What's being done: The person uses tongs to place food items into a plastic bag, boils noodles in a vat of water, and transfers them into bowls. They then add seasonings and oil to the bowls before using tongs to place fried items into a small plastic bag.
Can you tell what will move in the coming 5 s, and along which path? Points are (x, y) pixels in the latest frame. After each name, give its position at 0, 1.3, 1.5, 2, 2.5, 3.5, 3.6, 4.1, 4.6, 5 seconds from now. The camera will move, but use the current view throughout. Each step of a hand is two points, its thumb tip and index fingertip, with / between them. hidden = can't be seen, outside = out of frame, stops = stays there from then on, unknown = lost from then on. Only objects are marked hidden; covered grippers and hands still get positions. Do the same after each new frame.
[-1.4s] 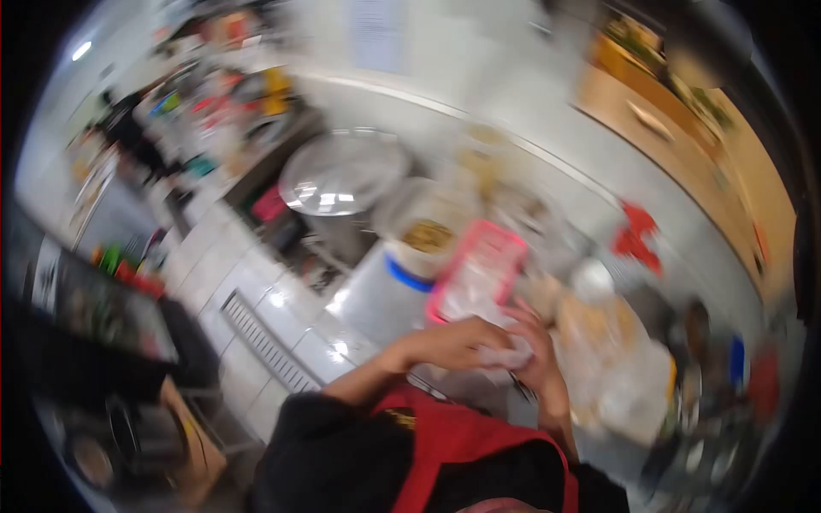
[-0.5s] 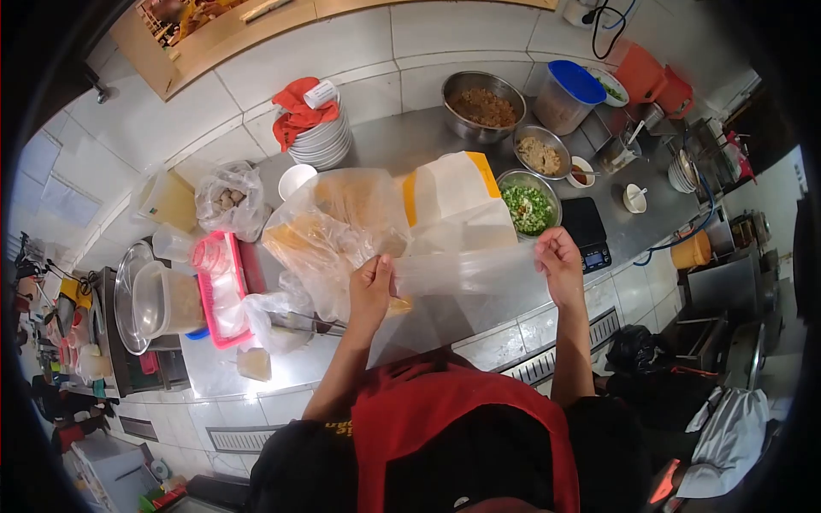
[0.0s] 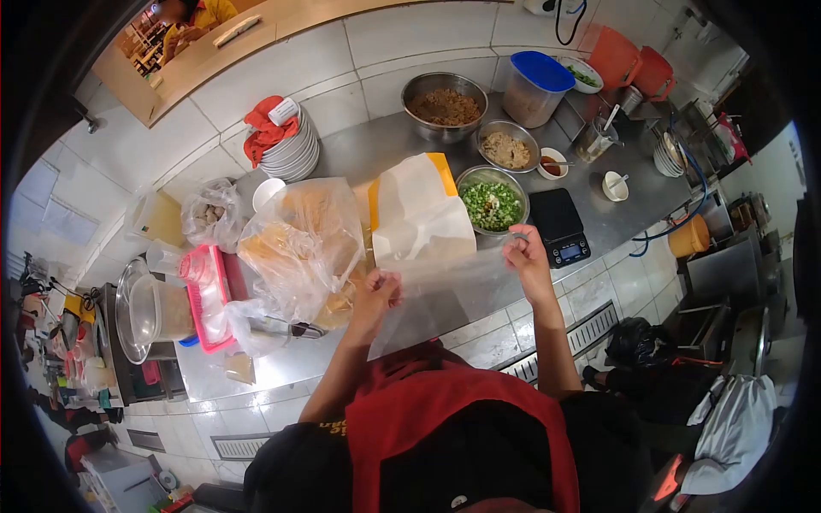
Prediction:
clear plastic liner sheet: (449, 263) (429, 238) (425, 242) (419, 243) (421, 246) (413, 267) stops
white and yellow takeaway box: (418, 213) (415, 214) (416, 217) (416, 216) (417, 213) (403, 232) (403, 234) (408, 238) (403, 233) (403, 233)
small clear pouch of broth: (240, 368) (240, 368) (240, 368) (240, 368) (240, 368) (245, 374) (251, 369) (354, 288) (376, 283) (391, 280)
metal tongs: (293, 328) (293, 328) (293, 328) (293, 328) (293, 328) (293, 328) (293, 328) (293, 328) (293, 328) (266, 321)
large clear bag of fried crackers: (305, 250) (305, 250) (305, 250) (305, 250) (305, 250) (305, 250) (305, 250) (305, 250) (287, 265) (303, 248)
left hand: (387, 272)/(397, 282) (435, 254)/(427, 236) (427, 262)/(411, 245) (409, 264)/(404, 240) (408, 264)/(399, 249) (238, 362)/(229, 362) (249, 361)/(236, 351) (348, 313)/(333, 287) (243, 343)/(229, 329) (230, 357)/(223, 333)
right hand: (507, 248)/(513, 231) (477, 242)/(467, 217) (474, 239)/(467, 216) (472, 232)/(463, 210) (449, 263)/(448, 254) (458, 250)/(454, 249) (450, 272)/(447, 266) (409, 272)/(412, 259) (272, 294)/(270, 282) (273, 331)/(256, 312)

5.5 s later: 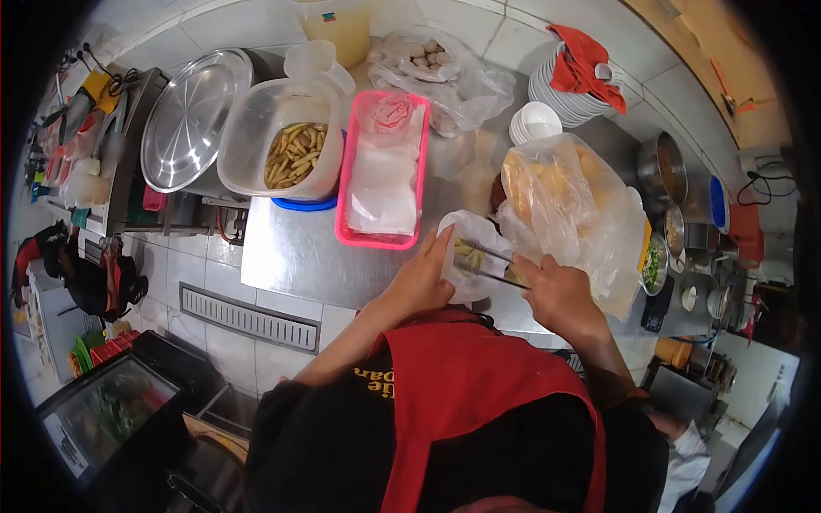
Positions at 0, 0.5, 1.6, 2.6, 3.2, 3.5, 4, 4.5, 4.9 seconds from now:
metal tongs: (494, 264) (503, 253) (627, 304) (575, 303) (515, 279) (618, 295) (618, 289) (645, 304) (514, 266)
left hand: (444, 282)/(446, 224) (434, 274)/(435, 214) (473, 240)/(472, 212) (465, 272)/(491, 231) (443, 279)/(460, 226) (447, 271)/(471, 224) (489, 253)/(500, 213) (459, 255)/(477, 216) (466, 279)/(492, 227)
right hand: (538, 291)/(525, 265) (544, 275)/(532, 253) (637, 335)/(642, 320) (613, 334)/(615, 301) (559, 306)/(551, 284) (642, 338)/(648, 310) (629, 317)/(633, 303) (659, 346)/(670, 319) (556, 291)/(545, 273)

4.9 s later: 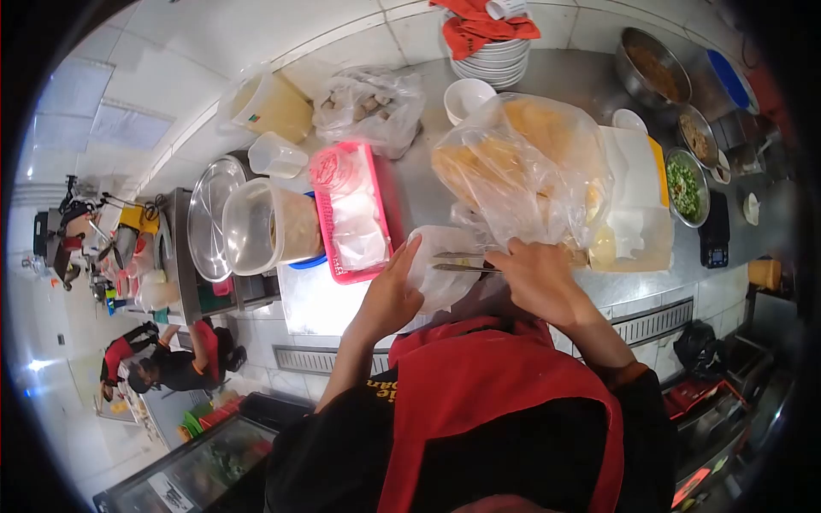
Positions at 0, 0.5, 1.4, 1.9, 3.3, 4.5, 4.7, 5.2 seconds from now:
metal tongs: (467, 262) (468, 261) (441, 263) (450, 265) (493, 263) (603, 250) (690, 259) (652, 248)
left hand: (410, 291)/(416, 236) (391, 285)/(390, 233) (400, 288)/(404, 235) (399, 292)/(405, 236) (424, 252)/(431, 240) (408, 256)/(401, 228) (404, 253)/(406, 218) (448, 272)/(453, 250)
right hand: (518, 274)/(499, 260) (521, 273)/(504, 257) (493, 274)/(470, 257) (487, 271)/(478, 266) (544, 286)/(533, 259) (636, 296)/(632, 266) (700, 311)/(704, 283) (665, 291)/(671, 266)

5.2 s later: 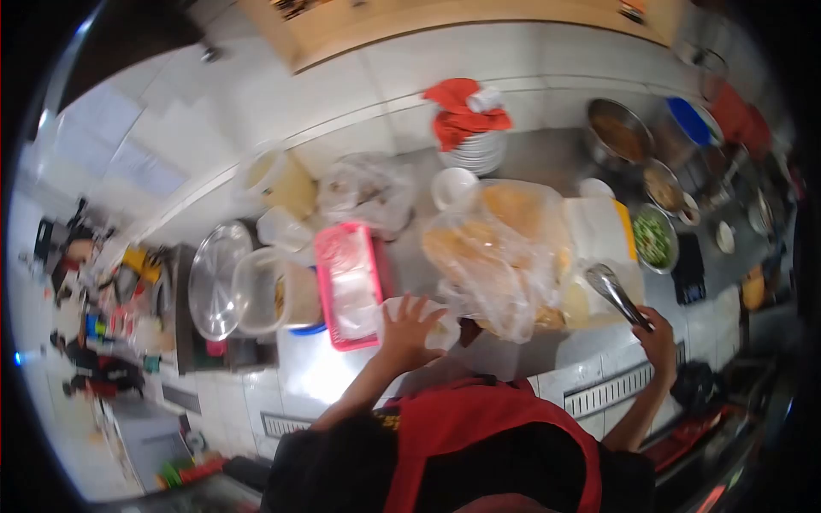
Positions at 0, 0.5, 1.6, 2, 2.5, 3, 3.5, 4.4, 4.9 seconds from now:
metal tongs: (620, 298) (572, 236) (252, 311) (250, 288) (246, 292) (259, 277) (657, 280) (394, 273) (254, 317)
small pickled green chilies: hidden hidden hidden hidden (283, 284) (299, 265) hidden hidden hidden
left hand: (436, 337)/(440, 317) (425, 333)/(424, 323) (236, 315)/(234, 306) (236, 311)/(237, 303) (239, 309)/(236, 300) (240, 310)/(234, 300) (229, 300)/(219, 289) (255, 327)/(245, 314) (259, 373)/(253, 366)
right hand: (636, 332)/(640, 310) (618, 285)/(614, 242) (271, 300)/(271, 294) (267, 263)/(266, 261) (272, 272)/(257, 267) (292, 261)/(272, 255) (677, 313)/(683, 292) (462, 289)/(435, 246) (285, 311)/(275, 295)

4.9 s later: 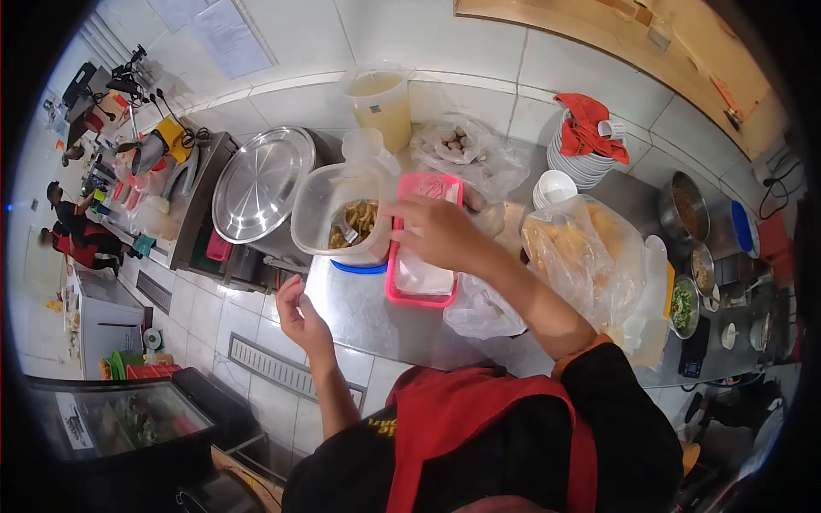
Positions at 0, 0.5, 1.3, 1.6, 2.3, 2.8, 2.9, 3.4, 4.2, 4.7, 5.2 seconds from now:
metal tongs: (357, 228) (391, 224) hidden hidden hidden hidden hidden hidden hidden hidden hidden
orange sauce packet: hidden hidden hidden hidden hidden (467, 389) (459, 396) (441, 446) (552, 396) (645, 328) (667, 315)
red sauce packet: hidden hidden hidden hidden hidden hidden hidden hidden hidden (643, 431) (694, 342)
left hand: (305, 297)/(303, 286) (502, 296)/(513, 298) (510, 396)/(520, 381) (500, 372)/(505, 366) (490, 366)/(492, 357) (475, 386)/(471, 382) (467, 395)/(465, 392) (446, 445)/(443, 444) (487, 439)/(480, 436) (629, 331)/(630, 323) (657, 321)/(656, 308)
right hand: (397, 235)/(390, 213) (546, 414)/(545, 411) (628, 390)/(628, 386) (597, 399)/(596, 395) (533, 408)/(531, 407) (561, 314)/(561, 310) (562, 313)/(562, 309) (559, 323)/(561, 318) (538, 343)/(543, 336) (626, 435)/(622, 427) (662, 334)/(665, 326)

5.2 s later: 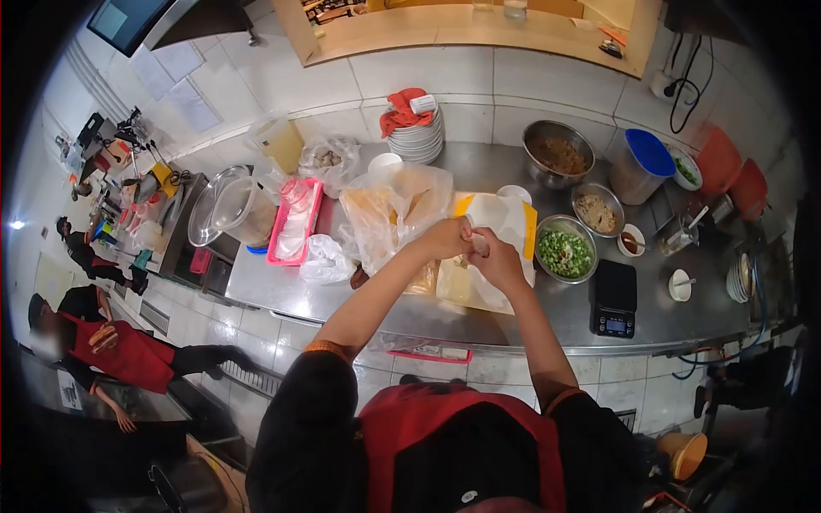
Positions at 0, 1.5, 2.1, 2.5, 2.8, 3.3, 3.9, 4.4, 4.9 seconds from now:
orange sauce packet: (467, 235) (436, 255) (446, 265) (446, 265) (446, 265) (446, 265) hidden hidden hidden
red sauce packet: (475, 244) (442, 249) (449, 255) (447, 257) (450, 265) (457, 258) (457, 258) hidden hidden
left hand: (470, 247)/(468, 236) (420, 276)/(421, 268) (422, 272)/(429, 263) (402, 286)/(409, 275) (391, 294)/(395, 283) (429, 312)/(429, 294) (440, 289)/(434, 282) (427, 285)/(433, 289) (441, 283)/(439, 271)
right hand: (473, 258)/(480, 250) (455, 251)/(456, 245) (478, 276)/(476, 273) (455, 261)/(459, 256) (456, 267)/(454, 265) (530, 292)/(541, 292) (415, 266)/(417, 268) (442, 265)/(439, 265) (449, 271)/(444, 273)

